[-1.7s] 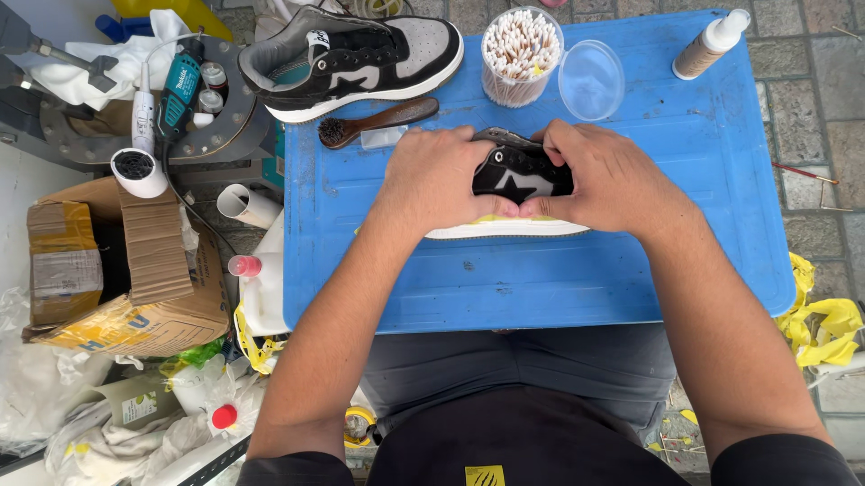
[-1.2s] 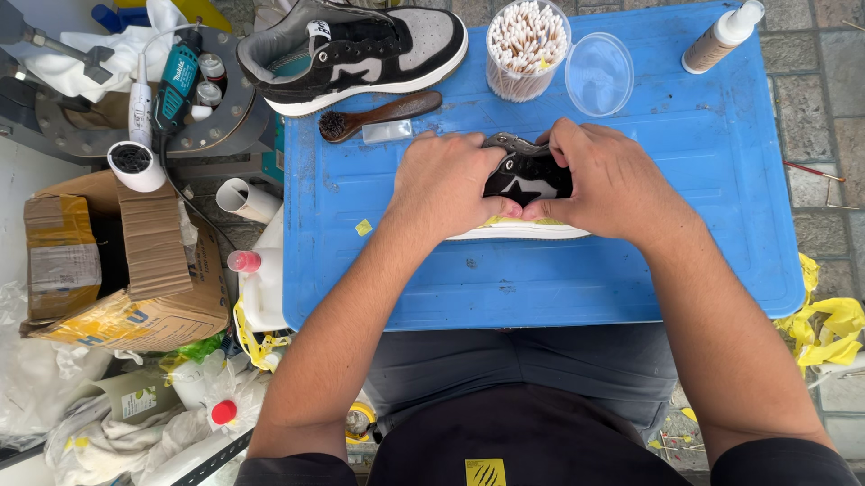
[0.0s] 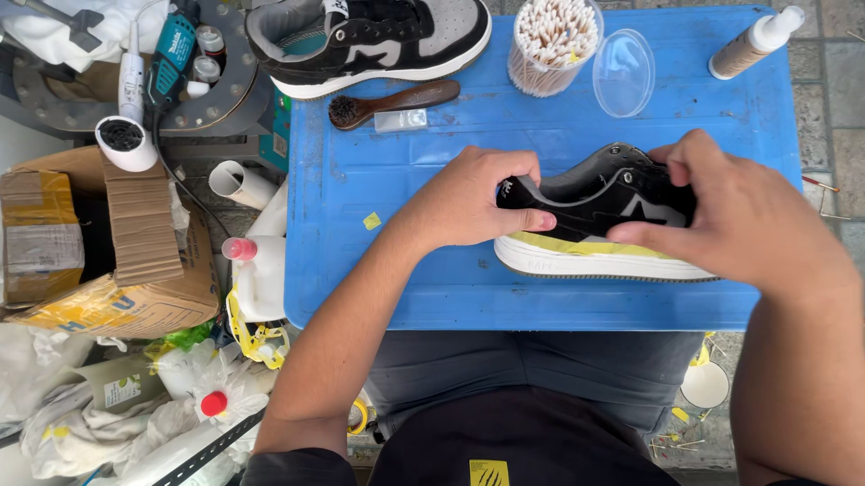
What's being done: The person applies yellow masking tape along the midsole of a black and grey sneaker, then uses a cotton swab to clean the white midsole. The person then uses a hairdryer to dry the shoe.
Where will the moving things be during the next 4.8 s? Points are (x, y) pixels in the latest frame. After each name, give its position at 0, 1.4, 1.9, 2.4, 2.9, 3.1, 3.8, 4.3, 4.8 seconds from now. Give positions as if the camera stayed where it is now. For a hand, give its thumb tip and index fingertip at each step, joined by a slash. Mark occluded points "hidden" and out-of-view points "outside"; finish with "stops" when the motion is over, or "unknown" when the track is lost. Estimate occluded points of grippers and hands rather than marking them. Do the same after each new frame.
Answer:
black and grey sneaker: (608, 219) (557, 214) (547, 183) (542, 179) (544, 181) (548, 182) (515, 225) (527, 231) (515, 228)
yellow utility knife: hidden hidden hidden hidden hidden hidden (691, 197) (694, 221) (704, 227)
yellow masking tape strip: (588, 247) (574, 314) (563, 276) (562, 267) (559, 283) (553, 75) (593, 249) (600, 258) (580, 190)
left hand: (552, 228)/(527, 196) (598, 307)/(557, 264) (597, 242)/(562, 224) (587, 217)/(559, 215) (588, 238)/(560, 238) (575, 296)/(555, 271) (488, 276)/(479, 232) (472, 231)/(463, 196) (474, 226)/(486, 214)
right hand: (620, 241)/(682, 175) (591, 305)/(650, 283) (577, 263)/(632, 244) (569, 243)/(623, 231) (566, 268)/(619, 244) (610, 285)/(668, 260) (694, 205)/(687, 195) (681, 217)/(692, 190) (675, 215)/(681, 211)

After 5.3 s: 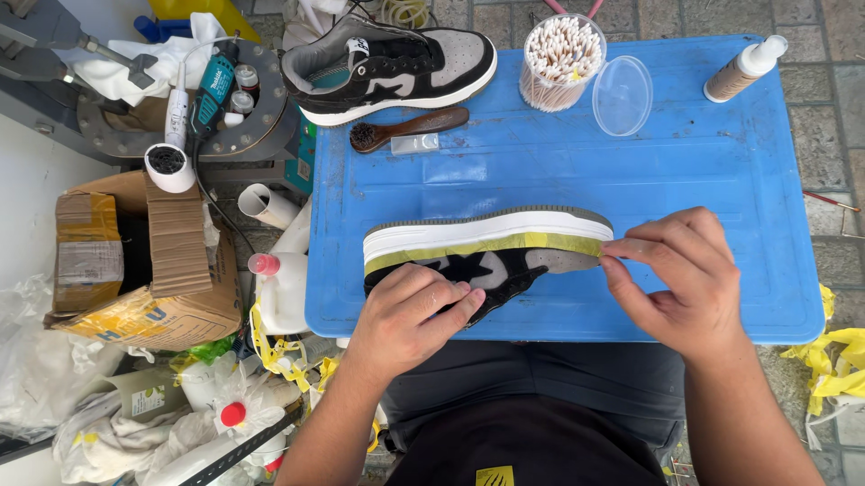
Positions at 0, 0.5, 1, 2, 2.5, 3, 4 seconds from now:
black and grey sneaker: (487, 259) (486, 255) (502, 238) (494, 243) (491, 243) (491, 243) (512, 259)
yellow utility knife: (682, 236) (677, 236) (672, 221) (581, 285) hidden hidden (650, 230)
yellow masking tape strip: (489, 244) (505, 230) (551, 282) (525, 250) (521, 250) (520, 247) hidden
left hand: (474, 305)/(477, 297) (457, 273)/(482, 252) (485, 221)/(508, 218) (454, 237)/(490, 224) (453, 236)/(487, 225) (450, 239)/(486, 226) (488, 232)/(504, 248)
right hand: (604, 255)/(609, 244) (668, 244)/(680, 215) (678, 234)/(684, 229) (564, 293)/(556, 282) (554, 291)/(541, 276) (553, 273)/(535, 263) (658, 235)/(677, 228)

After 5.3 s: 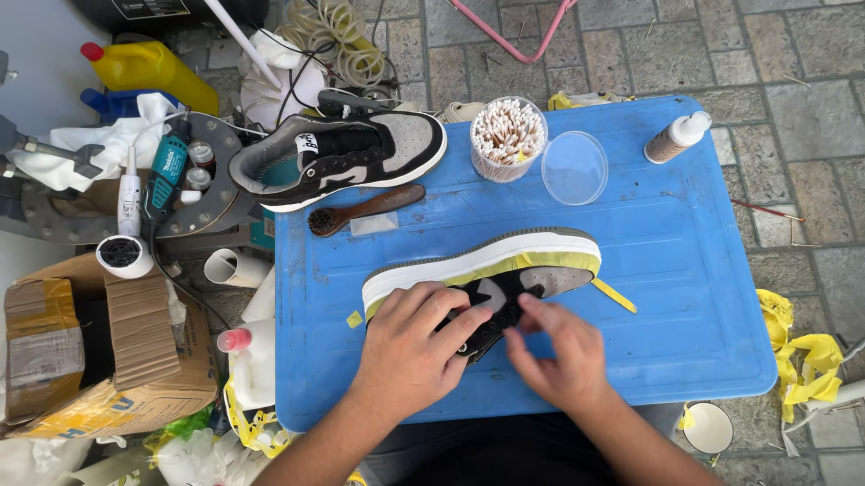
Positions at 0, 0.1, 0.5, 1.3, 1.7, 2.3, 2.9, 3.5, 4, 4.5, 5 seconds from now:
black and grey sneaker: (484, 286) (484, 289) (481, 310) (484, 302) (482, 305) (482, 311) (482, 311) (482, 293) stops
yellow utility knife: (614, 294) (614, 294) (614, 294) (614, 294) (614, 294) (614, 294) (614, 294) (614, 294) (613, 276) (588, 312) (574, 310)
yellow masking tape strip: (520, 263) (520, 266) (550, 266) (530, 274) (492, 292) (468, 302) (448, 304) (545, 281) stops
left hand: (460, 348)/(486, 312) (463, 349)/(487, 313) (504, 275)/(523, 262) (471, 297)/(483, 285) (464, 317)/(473, 300) (443, 334)/(452, 319) (412, 350)/(414, 336) (483, 367)/(510, 313) stops
right hand: (512, 325)/(523, 296) (499, 328)/(504, 295) (508, 321)/(495, 299) (502, 327)/(498, 307) (492, 336)/(499, 314) (491, 337)/(498, 318) (493, 336)/(501, 316) (545, 308)/(552, 301) (612, 283)/(617, 266) (586, 320)/(601, 314) (537, 314)/(539, 298)

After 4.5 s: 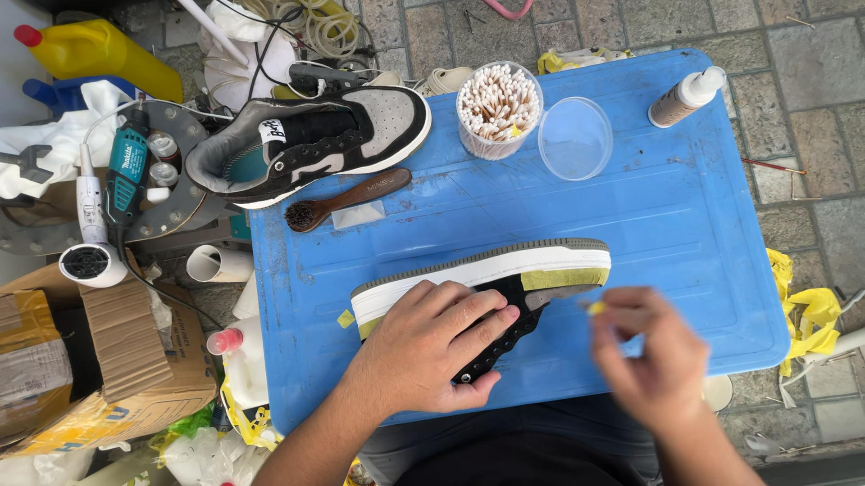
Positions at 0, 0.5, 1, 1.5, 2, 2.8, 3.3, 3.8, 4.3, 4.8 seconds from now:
yellow utility knife: (596, 308) (582, 308) (568, 308) (554, 308) (551, 306) (584, 308) (687, 269) stops
yellow masking tape strip: (557, 278) (556, 278) (556, 276) (555, 278) (554, 278) (555, 278) (557, 262) (567, 252) (575, 257) (582, 265)
left hand: (492, 377)/(513, 314) (490, 380)/(513, 314) (493, 381)/(512, 314) (493, 384)/(512, 316) (494, 383)/(510, 316) (495, 384)/(509, 316) (505, 370)/(507, 306) (485, 363)/(508, 302) (479, 367)/(504, 302) (477, 354)/(501, 298)
right hand: (594, 316)/(611, 311) (543, 315)/(545, 301) (541, 313)/(531, 281) (542, 312)/(532, 283) (543, 312)/(538, 285) (579, 310)/(590, 290) (606, 281)/(620, 275) (527, 270)/(537, 261) (585, 266)/(587, 261) (604, 284)/(605, 278)

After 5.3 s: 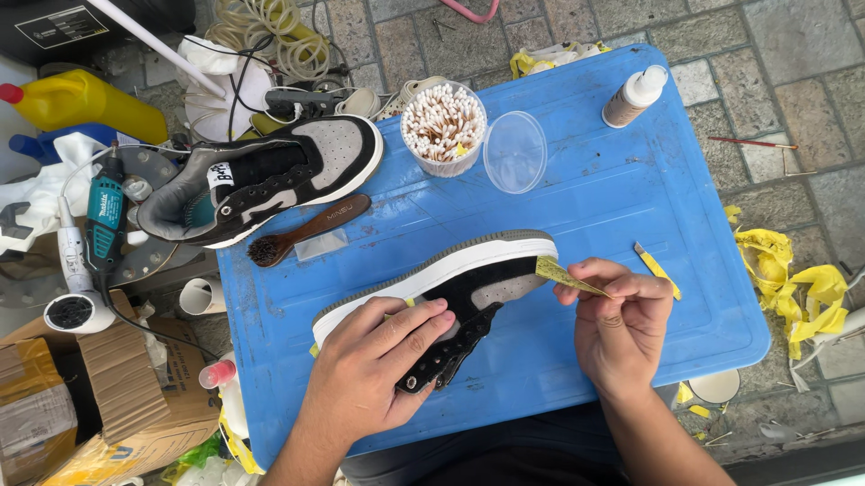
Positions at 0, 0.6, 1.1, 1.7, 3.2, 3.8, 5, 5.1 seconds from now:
black and grey sneaker: (439, 304) (443, 292) (445, 292) (444, 283) (444, 303) (445, 306) (423, 318) (429, 310)
yellow masking tape strip: (568, 278) (568, 279) (559, 281) (551, 261) (495, 341) (441, 388) (426, 391) (422, 391)
left hand: (434, 372)/(448, 314) (428, 362)/(447, 305) (429, 346)/(443, 301) (432, 321)/(440, 283) (412, 253)/(401, 259) (411, 260)/(404, 258) (432, 414)/(418, 400) (430, 408)/(412, 401)
right hand: (610, 301)/(616, 291) (620, 294)/(620, 287) (592, 291)/(586, 286) (554, 279)/(556, 274) (467, 407)/(469, 397) outside (472, 379)/(452, 319) (475, 360)/(452, 292)

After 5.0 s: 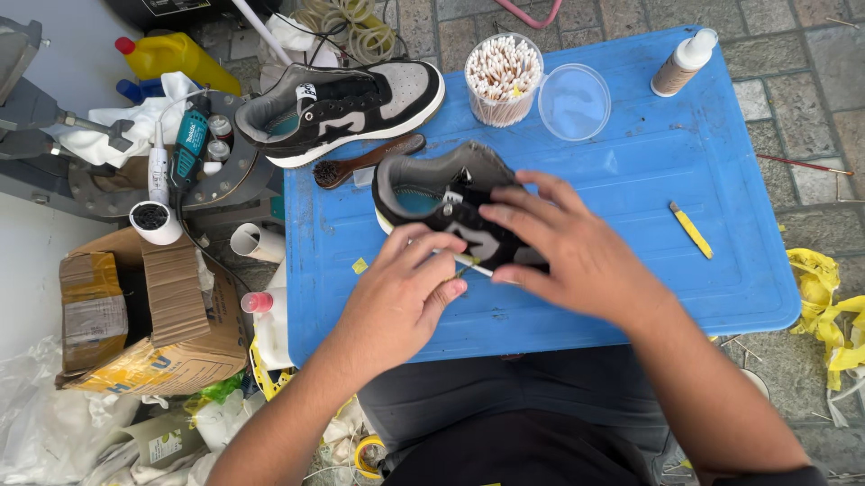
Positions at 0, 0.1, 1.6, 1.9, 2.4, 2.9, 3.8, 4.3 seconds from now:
black and grey sneaker: (466, 209) (472, 206) (520, 212) (526, 223) (517, 258) (500, 258) (537, 220) (561, 226)
yellow masking tape strip: (461, 267) (458, 264) (371, 249) (356, 242) (361, 272) (437, 359) (405, 223) (412, 214)
left hand: (464, 288)/(453, 275) (463, 279)/(448, 273) (401, 256)/(353, 234) (370, 243)/(336, 236) (377, 266)/(369, 275) (451, 363)/(444, 360) (417, 187)/(397, 198) (421, 179)/(403, 191)
right hand: (501, 274)/(492, 211) (507, 257)/(495, 192) (565, 209)/(562, 196) (575, 231)/(567, 220) (570, 291)/(558, 271) (496, 381)/(484, 340) (579, 257)/(564, 244) (639, 279)/(623, 262)

